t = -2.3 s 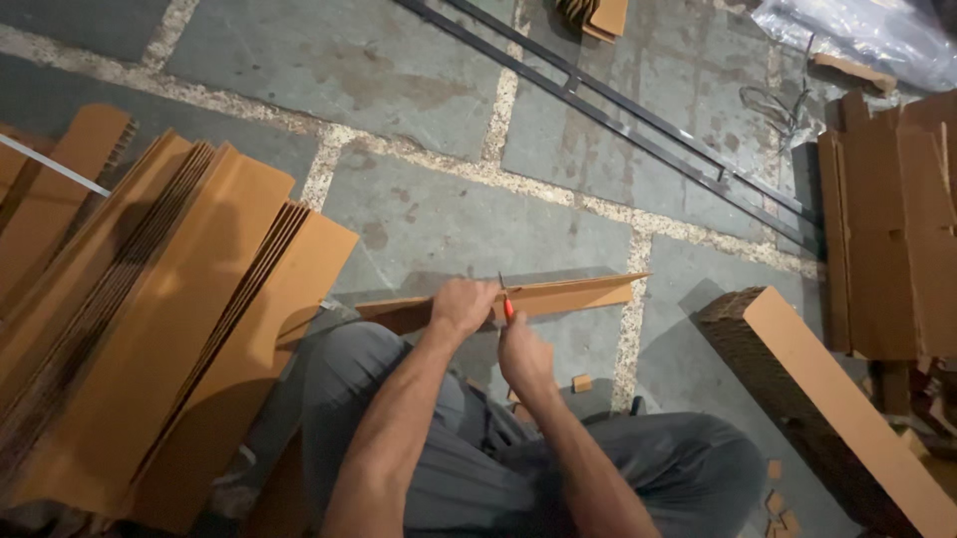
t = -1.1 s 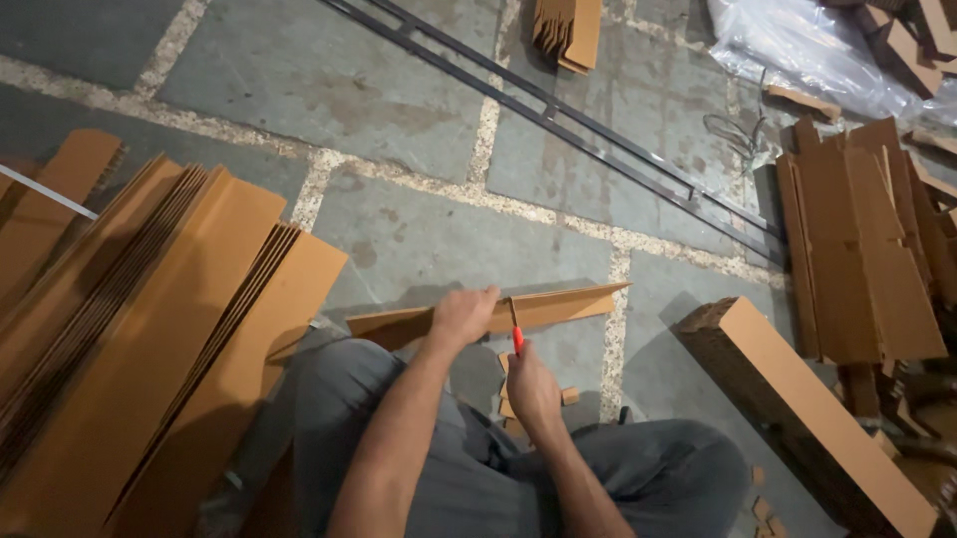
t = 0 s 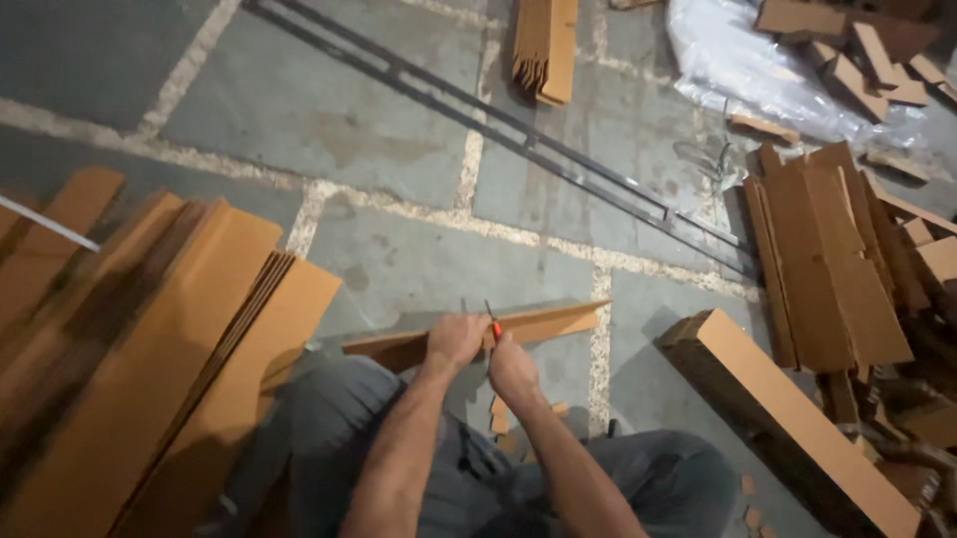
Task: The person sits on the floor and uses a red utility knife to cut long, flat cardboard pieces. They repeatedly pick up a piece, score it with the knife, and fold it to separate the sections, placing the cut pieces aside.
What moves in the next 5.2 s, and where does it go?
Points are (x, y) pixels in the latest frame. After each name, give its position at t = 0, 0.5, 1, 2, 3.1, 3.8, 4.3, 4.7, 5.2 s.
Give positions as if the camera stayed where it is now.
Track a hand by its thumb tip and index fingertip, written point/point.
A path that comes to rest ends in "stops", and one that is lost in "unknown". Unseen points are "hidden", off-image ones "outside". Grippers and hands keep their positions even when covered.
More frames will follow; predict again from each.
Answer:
red utility knife: (496, 329) (517, 411) (546, 425) stops
notched cardboard template strip: (478, 335) (474, 337) (497, 345) (479, 364) (479, 364) (479, 364) (493, 369) (492, 364) (477, 327)
folded brown cardboard strip: (478, 324) (475, 325) (499, 333) (543, 308) (460, 273) (866, 274) hidden hidden hidden
folded brown cardboard strip: (236, 392) (236, 392) (236, 392) (236, 392) (236, 392) (236, 392) (236, 392) (236, 392) (216, 438)
left hand: (481, 325)/(480, 328) (482, 327)/(484, 323) (485, 357)/(492, 321) (491, 333)/(504, 321) (448, 299)/(448, 283) (478, 313)/(472, 282) (328, 314)/(314, 300) (275, 368)/(236, 348) (244, 362)/(227, 343)
right hand: (496, 346)/(504, 343) (522, 431)/(526, 417) (514, 332)/(507, 323) (544, 357)/(541, 346) (529, 393)/(538, 364) (886, 348)/(915, 348) (551, 383)/(545, 346) (532, 399)/(536, 335) (537, 344)/(533, 327)

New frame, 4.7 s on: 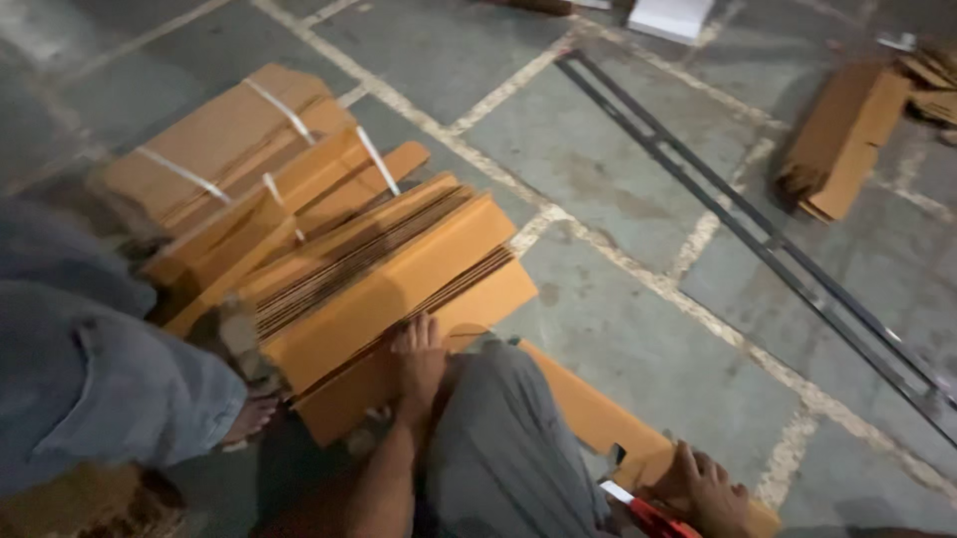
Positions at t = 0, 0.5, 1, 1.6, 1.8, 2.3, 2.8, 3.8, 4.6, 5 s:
red utility knife: (652, 516) (652, 516) (652, 516) (652, 516) (652, 516) (652, 516) (652, 516) (652, 516) (669, 475) (653, 422)
notched cardboard template strip: (628, 441) (629, 396) (771, 302) (651, 397) (652, 424) (662, 428) (646, 419) (651, 419) (621, 402) (635, 399)
folded brown cardboard strip: (419, 351) (421, 358) (613, 234) (650, 379) (668, 410) (675, 413) (668, 405) (666, 405) (640, 393) (647, 384)
left hand: (449, 346)/(433, 317) (434, 329)/(430, 310) (586, 264)/(592, 250) (538, 315)/(520, 317) (550, 320)/(518, 306) (559, 328)/(541, 328) (542, 322)/(534, 323) (634, 397)/(633, 389) (612, 386)/(613, 387) (619, 382)/(621, 381)
right hand: (654, 503)/(685, 440) (683, 448)/(685, 430) (746, 446)/(752, 440) (722, 453)/(716, 434) (712, 456)/(703, 435) (806, 482)/(838, 499) (786, 473)/(792, 481) (792, 477)/(806, 490) (655, 488)/(665, 487) (635, 440)/(650, 429)

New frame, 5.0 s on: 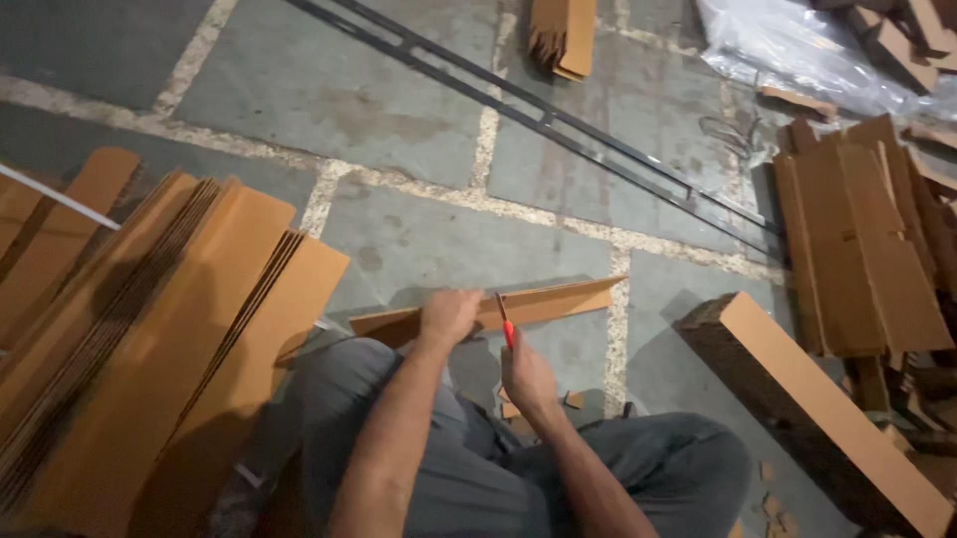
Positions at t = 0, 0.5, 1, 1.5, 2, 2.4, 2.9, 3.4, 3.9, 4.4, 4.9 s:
red utility knife: (508, 332) (501, 327) (491, 310) (524, 336) (510, 333) (497, 307) (522, 371) (560, 369) stops
notched cardboard template strip: (490, 312) (489, 309) (486, 311) (487, 312) (484, 316) (483, 313) (479, 313) (493, 317) (491, 316) (489, 278) (489, 278)
folded brown cardboard strip: (490, 300) (484, 294) (481, 298) (482, 298) (477, 300) (476, 297) (475, 302) (489, 305) (483, 229) (596, 280) (610, 301)
left hand: (473, 302)/(475, 300) (477, 302)/(475, 304) (476, 303)/(475, 305) (471, 303)/(488, 290) (483, 303)/(487, 300) (486, 308)/(485, 308) (484, 302)/(484, 299) (484, 326)/(486, 298) (512, 325)/(501, 290) (533, 322)/(540, 306) (561, 326)/(574, 317)
right hand: (504, 349)/(513, 332) (497, 346)/(507, 343) (493, 330)/(504, 321) (518, 356)/(531, 348) (507, 350)/(520, 345) (499, 327)/(507, 323) (526, 391)/(535, 382) (510, 312)/(500, 289) (558, 263)/(555, 252) (596, 334)/(589, 321) (605, 345)/(608, 343)

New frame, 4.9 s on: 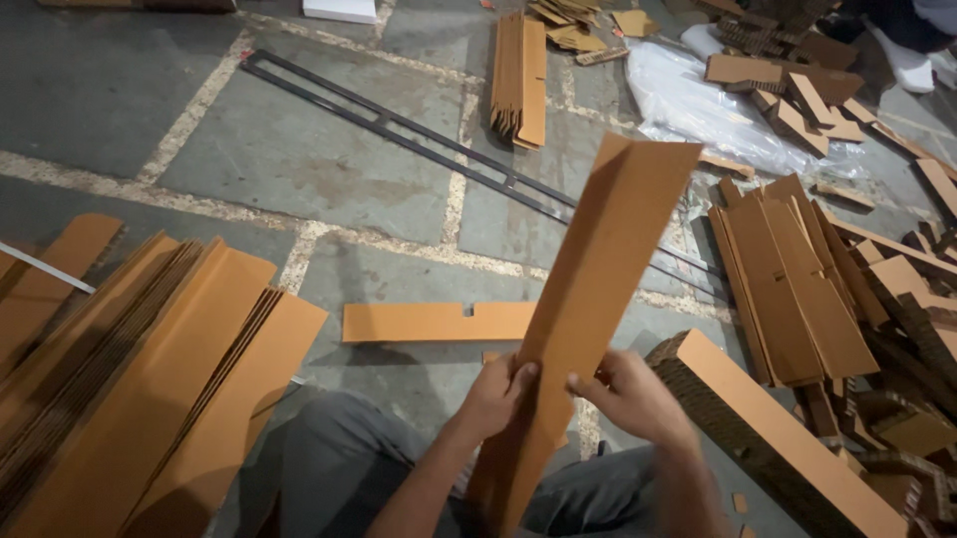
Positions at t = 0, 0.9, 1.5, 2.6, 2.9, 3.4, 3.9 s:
notched cardboard template strip: (467, 321) (467, 321) (467, 321) (473, 352) (496, 302) (460, 298) (568, 280)
folded brown cardboard strip: (576, 329) (500, 294) (784, 280) stops
folded brown cardboard strip: (236, 415) (236, 415) (236, 415) (209, 454) (250, 342) (448, 304) (554, 292)
left hand: (534, 363)/(545, 355) (483, 345)/(474, 316) (297, 370)/(275, 349) (226, 440)/(208, 431) (215, 360)/(194, 348) (413, 334)/(440, 310) (519, 413)/(502, 374)
right hand: (575, 379)/(578, 378) (554, 430)/(555, 419) (728, 341)/(742, 338) (511, 362)/(519, 352) (538, 349)/(548, 343) (510, 345)/(519, 326) (593, 345)/(606, 337)

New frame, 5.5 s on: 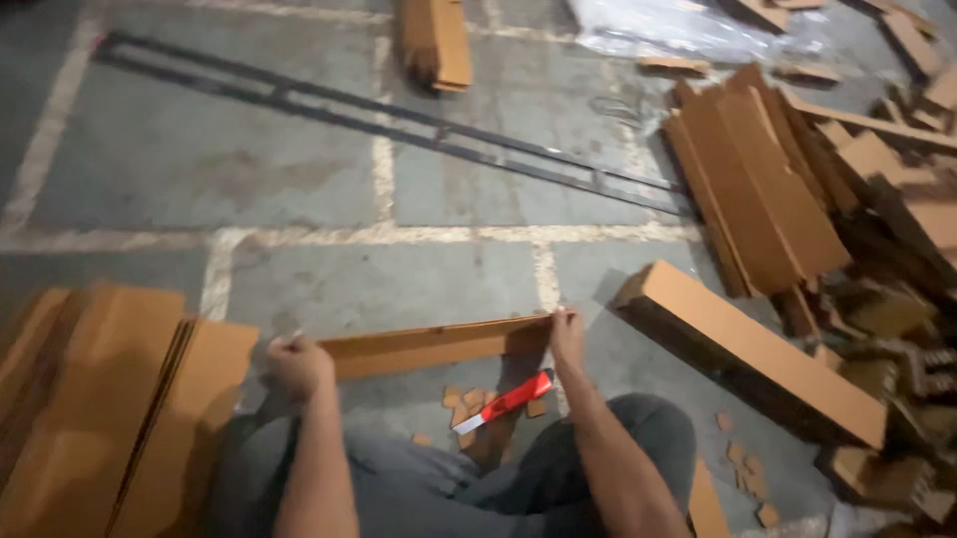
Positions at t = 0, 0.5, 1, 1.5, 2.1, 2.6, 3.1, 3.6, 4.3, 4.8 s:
red utility knife: (508, 400) (508, 400) (508, 400) (508, 400) (480, 384) (469, 350) (479, 341) (461, 350) (447, 362) (435, 336)
notched cardboard template strip: (434, 345) (422, 349) (461, 340) (442, 357) (435, 338) (440, 336) (447, 337) (425, 342) stops
folded brown cardboard strip: (434, 333) (421, 337) (461, 329) (441, 347) (432, 327) (435, 325) (444, 326) (421, 331) stops
right hand: (561, 302)/(563, 302) (549, 299)/(554, 301) (553, 304)/(561, 303) (560, 328)/(581, 321) (501, 391)/(501, 372) (475, 368)/(472, 348) (482, 345)/(483, 333) (462, 373)/(469, 352) (449, 384)/(453, 364) (440, 362)/(452, 357)

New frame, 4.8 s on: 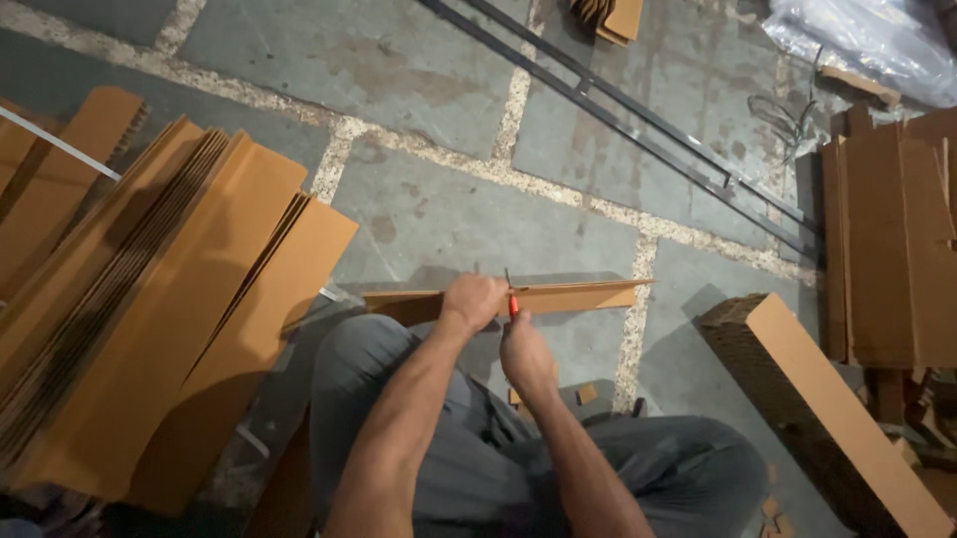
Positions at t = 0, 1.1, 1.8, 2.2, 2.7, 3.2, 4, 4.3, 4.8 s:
red utility knife: (513, 305) (533, 330) (537, 337) (539, 333) (538, 331) (527, 307) (567, 406) stops
notched cardboard template strip: (505, 302) (503, 307) (512, 310) (512, 308) (512, 307) (505, 309) (524, 312) (527, 313) (531, 355)
folded brown cardboard strip: (505, 291) (504, 295) (513, 298) (513, 296) (512, 295) (506, 298) (523, 298) (526, 301) (568, 221)
left hand: (497, 297)/(493, 299) (511, 293)/(513, 291) (509, 298)/(506, 300) (509, 298)/(507, 299) (509, 297)/(508, 299) (513, 300)/(511, 300) (513, 316)/(517, 281) (518, 332)/(522, 296) (563, 326)/(549, 290)
right hand: (509, 331)/(521, 330) (523, 351)/(533, 348) (527, 356)/(541, 348) (527, 352)/(540, 345) (528, 351)/(542, 346) (525, 325)/(535, 326) (537, 312)/(533, 291) (535, 305)/(530, 301) (611, 287)/(610, 275)

